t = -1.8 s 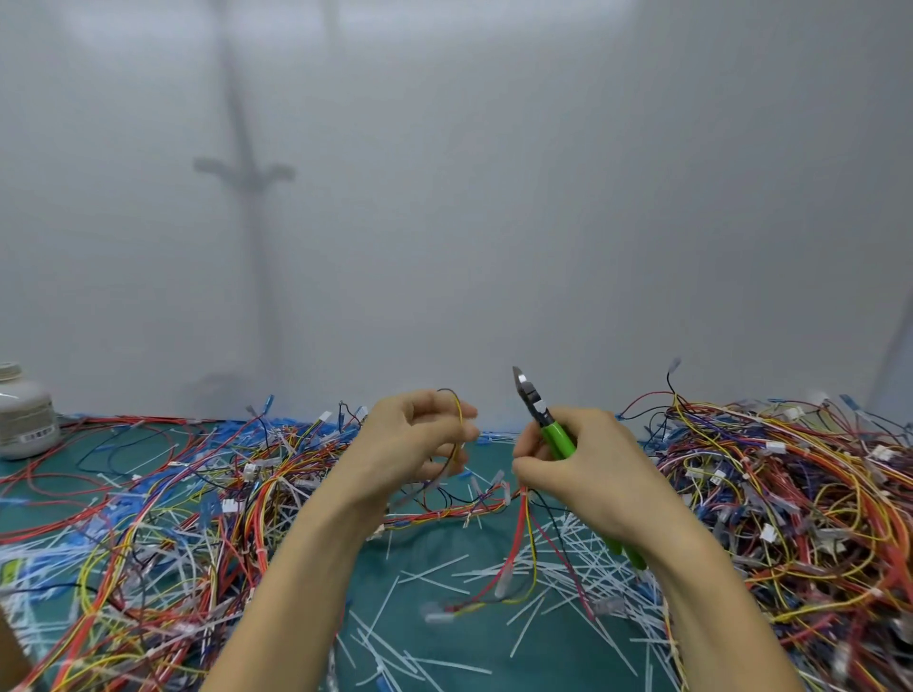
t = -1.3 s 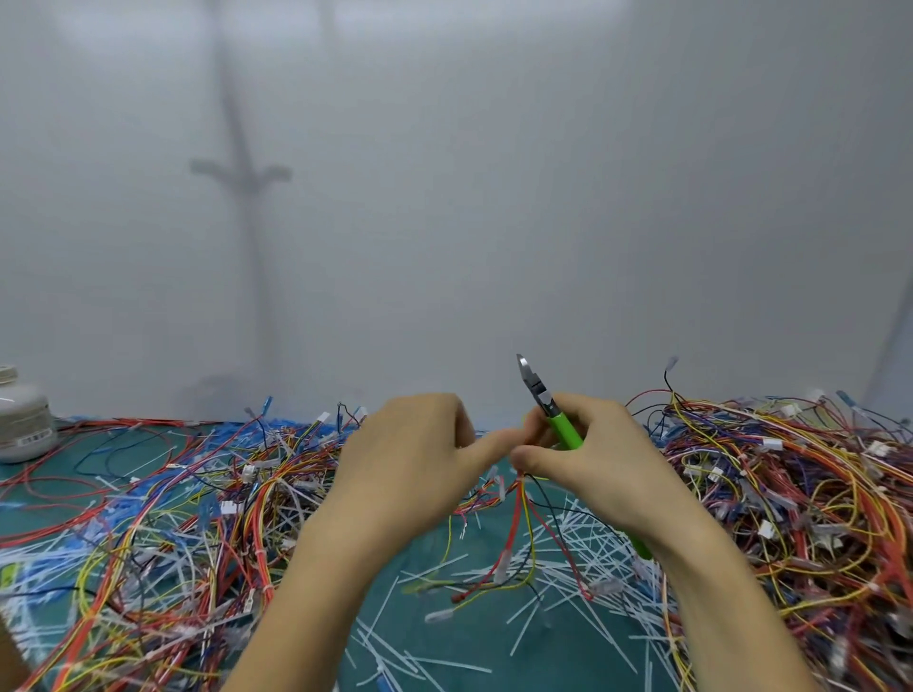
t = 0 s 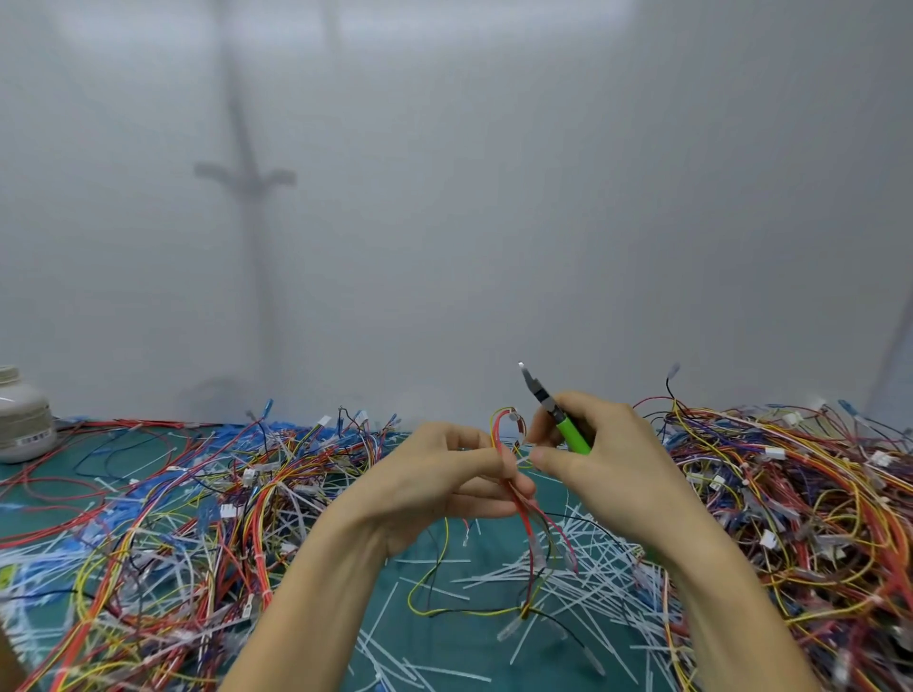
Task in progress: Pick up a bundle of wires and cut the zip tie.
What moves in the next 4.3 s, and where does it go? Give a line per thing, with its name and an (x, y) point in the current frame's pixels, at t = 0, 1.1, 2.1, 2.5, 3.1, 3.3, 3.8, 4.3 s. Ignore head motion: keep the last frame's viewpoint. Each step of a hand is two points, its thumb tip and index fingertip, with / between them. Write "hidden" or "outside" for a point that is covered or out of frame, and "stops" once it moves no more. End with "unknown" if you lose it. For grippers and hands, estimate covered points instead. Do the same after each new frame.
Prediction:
green-handled wire cutters: (571, 432) (508, 440) (521, 440) (569, 566) (563, 584) stops
multicolored wire harness: (506, 468) (494, 443) (474, 451) (429, 465) (454, 471) (486, 468) (551, 511) (500, 506)
left hand: (514, 471)/(520, 471) (489, 426)/(502, 415) (466, 431)/(472, 432) (427, 434)/(436, 428) (469, 466)/(468, 420) (469, 502)/(504, 490) (470, 599)/(514, 576) (466, 384)/(487, 393)
right hand: (530, 447)/(534, 442) (504, 427)/(541, 488) (522, 433)/(561, 498) (522, 544)/(546, 524) (522, 473)/(509, 487) (569, 420)/(507, 450) (539, 422)/(536, 437) (500, 519)/(496, 495)

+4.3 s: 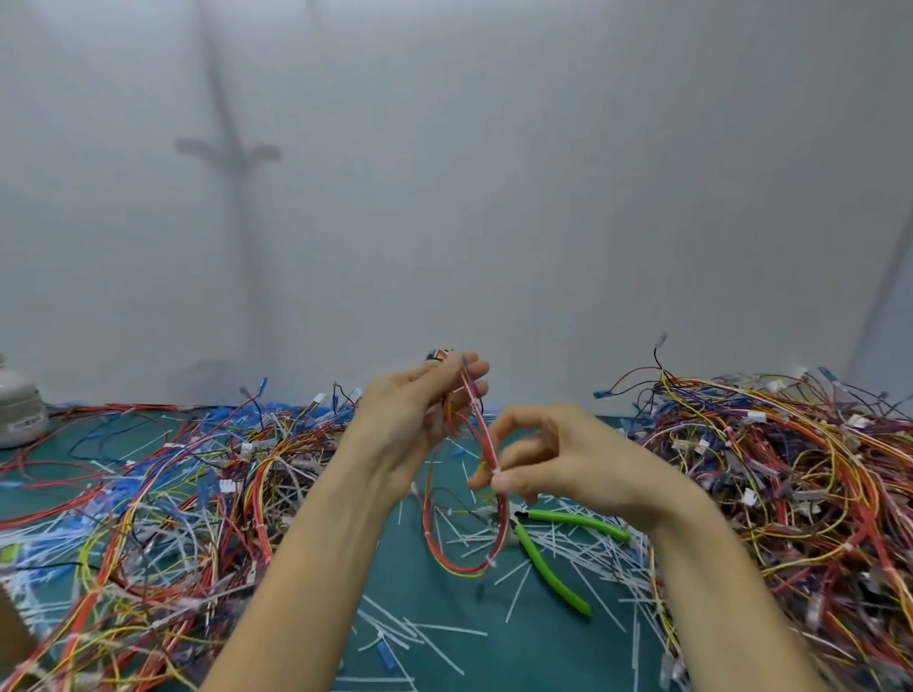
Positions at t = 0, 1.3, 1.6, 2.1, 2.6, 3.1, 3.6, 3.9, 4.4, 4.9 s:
multicolored wire harness: (494, 471) (607, 450) (598, 437) (598, 421) (616, 407) (525, 412) (461, 410) (447, 393) (453, 381) (480, 385)
left hand: (459, 355)/(480, 364) (509, 385)/(515, 395) (468, 351)/(479, 347) (432, 382)/(441, 383) (396, 342)/(409, 366) (550, 406)/(546, 395) (465, 360)/(481, 350) (440, 335)/(453, 323) (425, 322)/(434, 296) (441, 324)/(445, 290)
right hand: (494, 483)/(490, 460) (614, 311)/(578, 312) (615, 324)/(571, 301) (611, 313)/(575, 287) (656, 289)/(644, 276) (545, 306)/(533, 331) (545, 341)/(514, 358) (587, 329)/(544, 329) (494, 413)/(500, 372) (463, 401)/(452, 397)

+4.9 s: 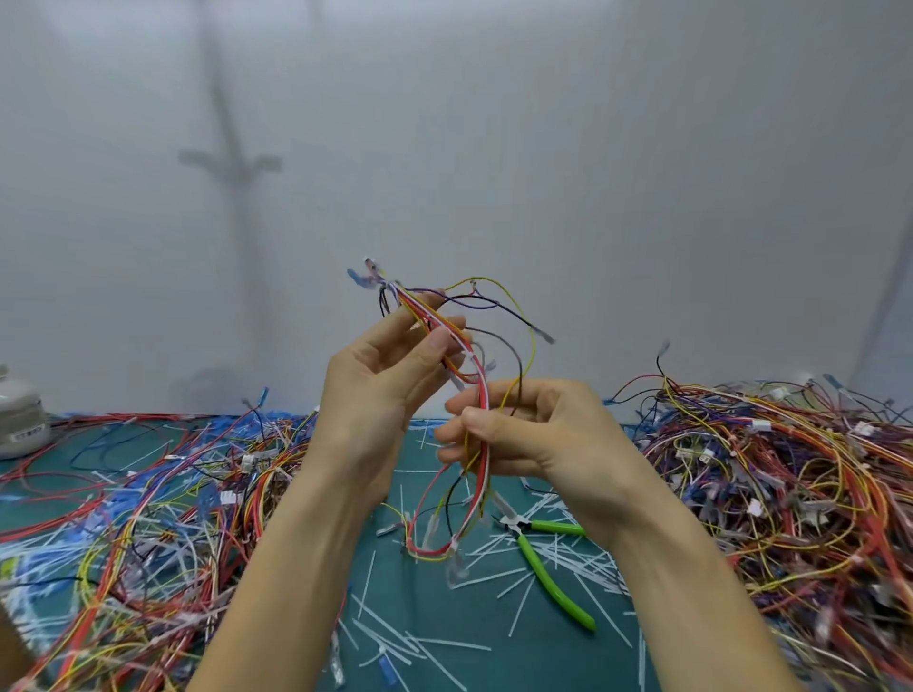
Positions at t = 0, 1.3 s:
multicolored wire harness: (481, 397) (543, 360)
left hand: (442, 335)/(445, 301) (453, 371)/(477, 366)
right hand: (464, 413)/(453, 409) (613, 328)/(590, 317)

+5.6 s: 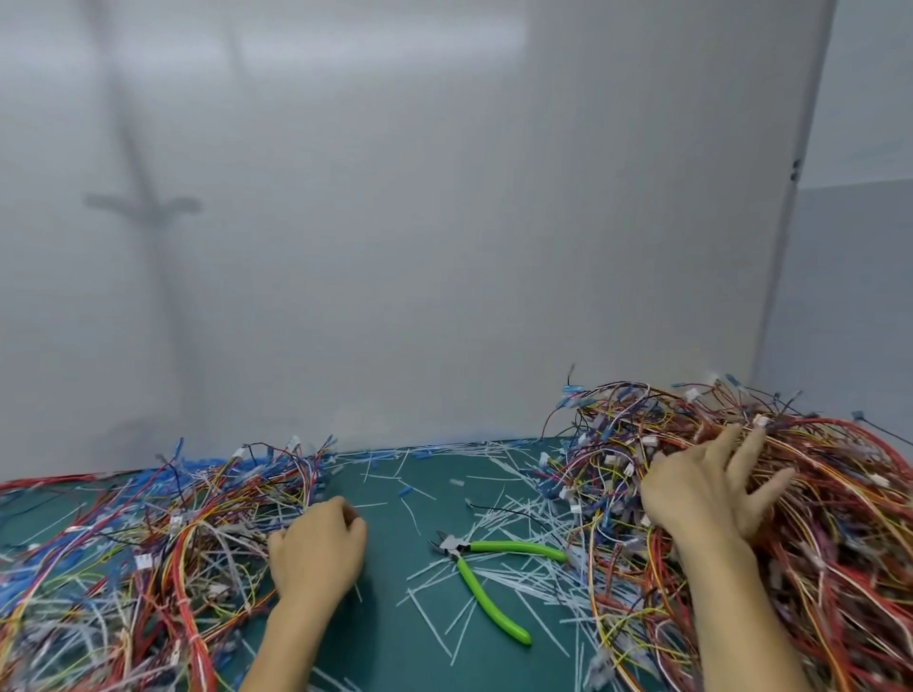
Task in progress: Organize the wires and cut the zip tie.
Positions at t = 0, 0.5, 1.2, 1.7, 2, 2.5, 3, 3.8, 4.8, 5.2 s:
multicolored wire harness: hidden hidden hidden hidden hidden (303, 536) (303, 514) (467, 426) (509, 419) (525, 409)
tangled bunch of wire harnesses: (193, 571) (193, 571) (193, 571) (193, 571) (188, 582) (187, 574) (193, 571) (222, 596) (191, 646) (170, 625)
left hand: (351, 505)/(359, 510) (350, 505)/(361, 507) (332, 498)/(309, 486) (291, 463)/(283, 452) (219, 511)/(206, 500) (247, 478)/(252, 463) (212, 424)/(202, 414) (181, 444)/(169, 450) (227, 532)/(239, 490) (198, 529)/(196, 494)
right hand: (666, 455)/(727, 439) (647, 463)/(709, 448) (534, 417)/(564, 423) (428, 448)/(444, 480) (431, 460)/(446, 496) (337, 537)/(315, 541) (300, 502)/(301, 489) (468, 355)/(469, 357) (477, 329)/(480, 334) (525, 311)/(536, 316)

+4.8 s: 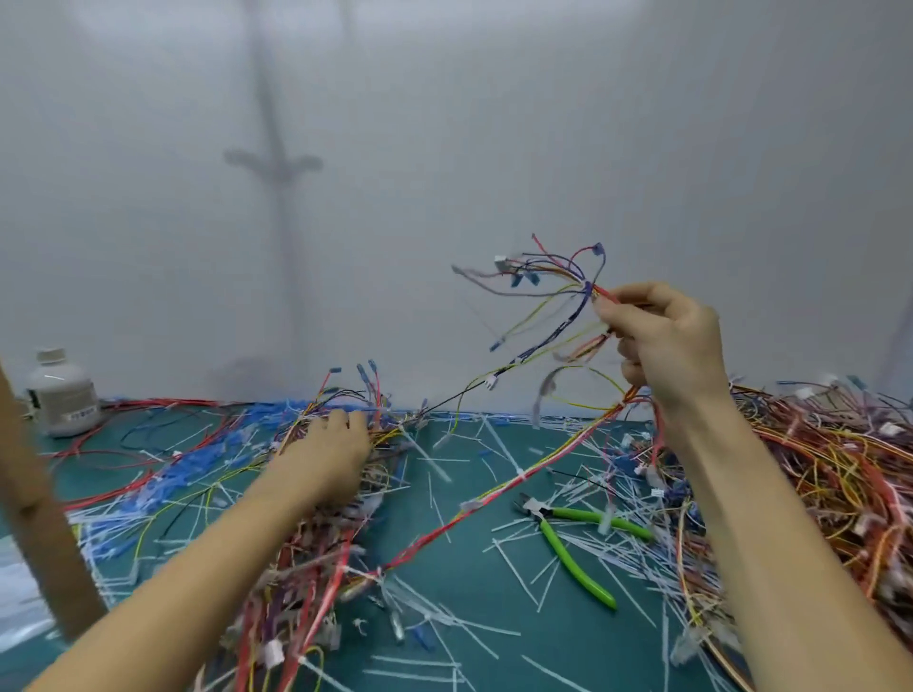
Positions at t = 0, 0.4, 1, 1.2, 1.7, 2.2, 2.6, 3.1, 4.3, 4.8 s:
multicolored wire harness: (628, 388) (648, 379) (724, 344) (656, 374) (510, 489) (486, 461) (528, 417) (516, 427) (506, 429) (522, 420)
tangled bunch of wire harnesses: (317, 549) (299, 530) (321, 550) (333, 532) (333, 532) (333, 532) (316, 530) stops
left hand: (338, 462)/(347, 428) (315, 456)/(311, 426) (371, 503)/(391, 486) (481, 486)/(503, 467) (515, 510)/(503, 513) (485, 433)/(487, 460) (397, 523)/(368, 520) (470, 501)/(447, 546) (494, 511)/(486, 514) (495, 528)/(482, 532)
right hand: (599, 297)/(606, 301) (656, 281)/(671, 287) (721, 216)/(736, 217) (630, 256)/(643, 263) (514, 397)/(527, 373) (448, 507)/(446, 525) (513, 413)/(502, 448) (503, 428)/(495, 447) (491, 425)/(495, 458) (511, 404)/(511, 440)

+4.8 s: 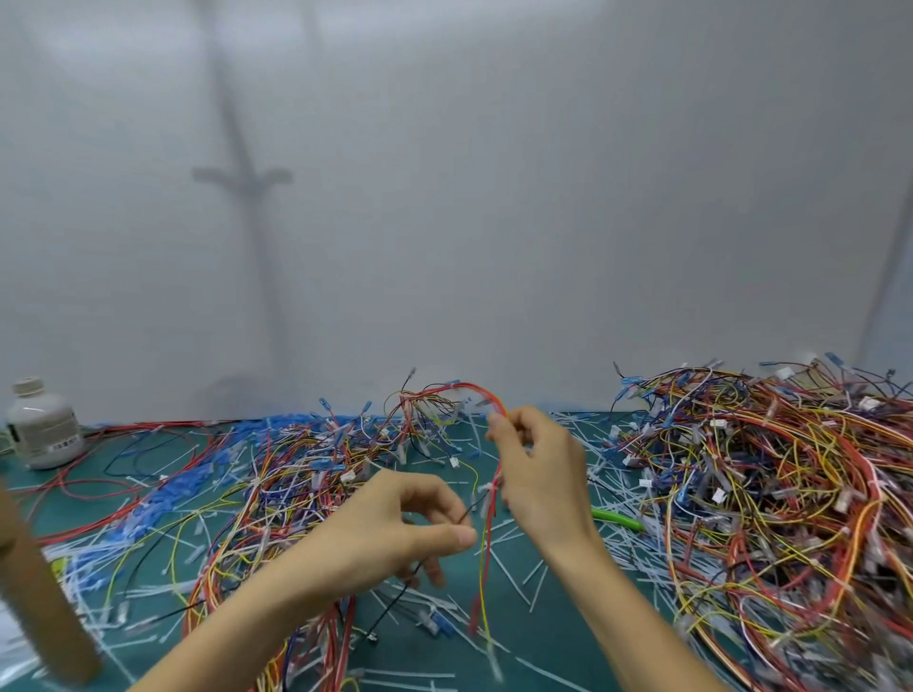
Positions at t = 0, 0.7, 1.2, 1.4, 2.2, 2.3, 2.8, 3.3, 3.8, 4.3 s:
multicolored wire harness: (501, 422) (504, 420) (507, 427) (519, 427) (551, 414) (555, 414) (561, 391) (595, 383) (510, 414) (488, 447)
tangled bunch of wire harnesses: (292, 542) (321, 572) (383, 576) (380, 567) (395, 577) (390, 585) (372, 592) (273, 565) (273, 542) (273, 542)
left hand: (478, 533)/(465, 538) (425, 440)/(419, 466) (496, 389)/(503, 380) (476, 496)/(459, 463) (454, 522)/(444, 524) (431, 544)/(421, 552) (481, 559)/(467, 567) (318, 623)/(289, 633) (447, 383)/(481, 419) (502, 413)/(511, 391)
right hand: (490, 407)/(493, 442) (464, 423)/(467, 423) (468, 435)/(466, 437) (484, 436)/(486, 440) (520, 410)/(518, 414) (527, 414)/(523, 417) (533, 388)/(526, 391) (580, 364)/(563, 386) (500, 403)/(495, 439) (507, 422)/(511, 415)

